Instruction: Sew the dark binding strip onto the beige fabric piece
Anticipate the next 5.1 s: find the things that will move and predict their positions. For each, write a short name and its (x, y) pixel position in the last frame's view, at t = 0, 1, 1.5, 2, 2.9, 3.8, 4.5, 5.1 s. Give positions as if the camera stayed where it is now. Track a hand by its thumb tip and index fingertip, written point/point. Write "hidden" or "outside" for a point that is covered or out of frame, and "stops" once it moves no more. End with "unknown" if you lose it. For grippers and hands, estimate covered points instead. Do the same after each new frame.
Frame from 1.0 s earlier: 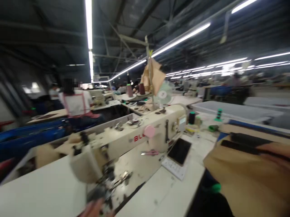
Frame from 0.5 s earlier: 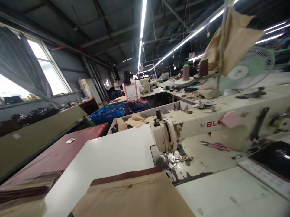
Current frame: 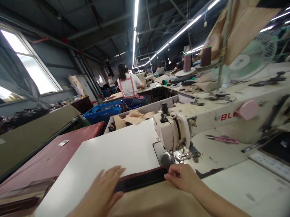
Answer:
beige fabric piece with dark binding strip: (150, 200) outside outside (179, 208) (146, 188) (150, 196) (146, 208) (147, 205)
left hand: (120, 190)/(124, 171) (176, 198)/(171, 206) (177, 198)/(172, 209) (176, 187)/(172, 193) (169, 160)/(171, 160) (146, 190)/(146, 169) outside/(213, 210) outside
right hand: (166, 176)/(171, 181) (186, 206)/outside (189, 208)/(183, 206) (207, 199)/(193, 187) (183, 167)/(179, 172) (206, 198)/(190, 180) (212, 213)/(199, 194) (214, 214)/(200, 195)

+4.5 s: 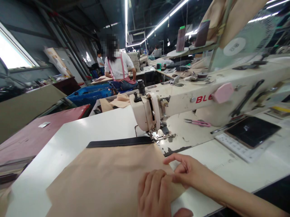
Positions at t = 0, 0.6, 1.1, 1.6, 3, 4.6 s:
beige fabric piece with dark binding strip: (113, 180) (115, 177) (114, 178) (116, 158) (125, 172) (127, 167)
left hand: (185, 207)/(171, 178) (170, 188)/(175, 193) (160, 168)/(162, 163) (141, 140)/(147, 136) (138, 172)/(142, 153) (150, 146)/(149, 151)
right hand: (171, 180)/(164, 167) (172, 181)/(165, 167) (189, 188)/(176, 196) (165, 168)/(157, 170) (160, 179)/(157, 178) (159, 193)/(153, 167)

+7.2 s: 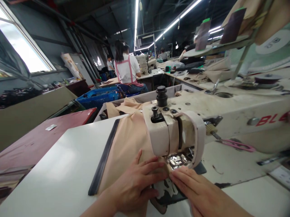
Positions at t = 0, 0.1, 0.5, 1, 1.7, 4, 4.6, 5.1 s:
beige fabric piece with dark binding strip: (127, 156) (127, 155) (126, 160) (133, 211) (131, 199) (115, 207) (112, 188) (114, 168)
left hand: (159, 194)/(171, 177) (158, 187)/(169, 170) (144, 169)/(144, 153) unknown
right hand: (201, 199)/(173, 179) (200, 198)/(172, 177) (200, 210)/(177, 186) outside/(191, 210) outside/(186, 193) outside (198, 212)/(182, 210) (187, 182)/(172, 180)

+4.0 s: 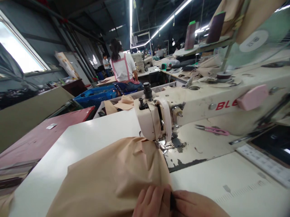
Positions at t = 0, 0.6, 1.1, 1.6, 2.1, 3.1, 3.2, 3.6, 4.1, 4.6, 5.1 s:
beige fabric piece with dark binding strip: (116, 180) (112, 165) (114, 151) (113, 149) (113, 148) (115, 149) (115, 149) (113, 149) (112, 146) (110, 145) (112, 155)
left hand: (164, 194)/(169, 187) (163, 172)/(164, 168) (160, 154)/(162, 152) (158, 155)/(163, 154) (160, 158)/(165, 153) (161, 156)/(164, 158) (161, 156)/(165, 157) (158, 156)/(162, 158) (154, 145)/(157, 150) (152, 145)/(156, 149) (144, 153)/(148, 145)
right hand: (165, 214)/(164, 207) (175, 174)/(167, 178) (170, 157)/(160, 158) (174, 161)/(160, 159) (175, 162)/(164, 161) (178, 159)/(163, 156) (178, 161)/(163, 157) (176, 161)/(161, 153) (176, 162)/(161, 152) (174, 159)/(163, 155) unknown

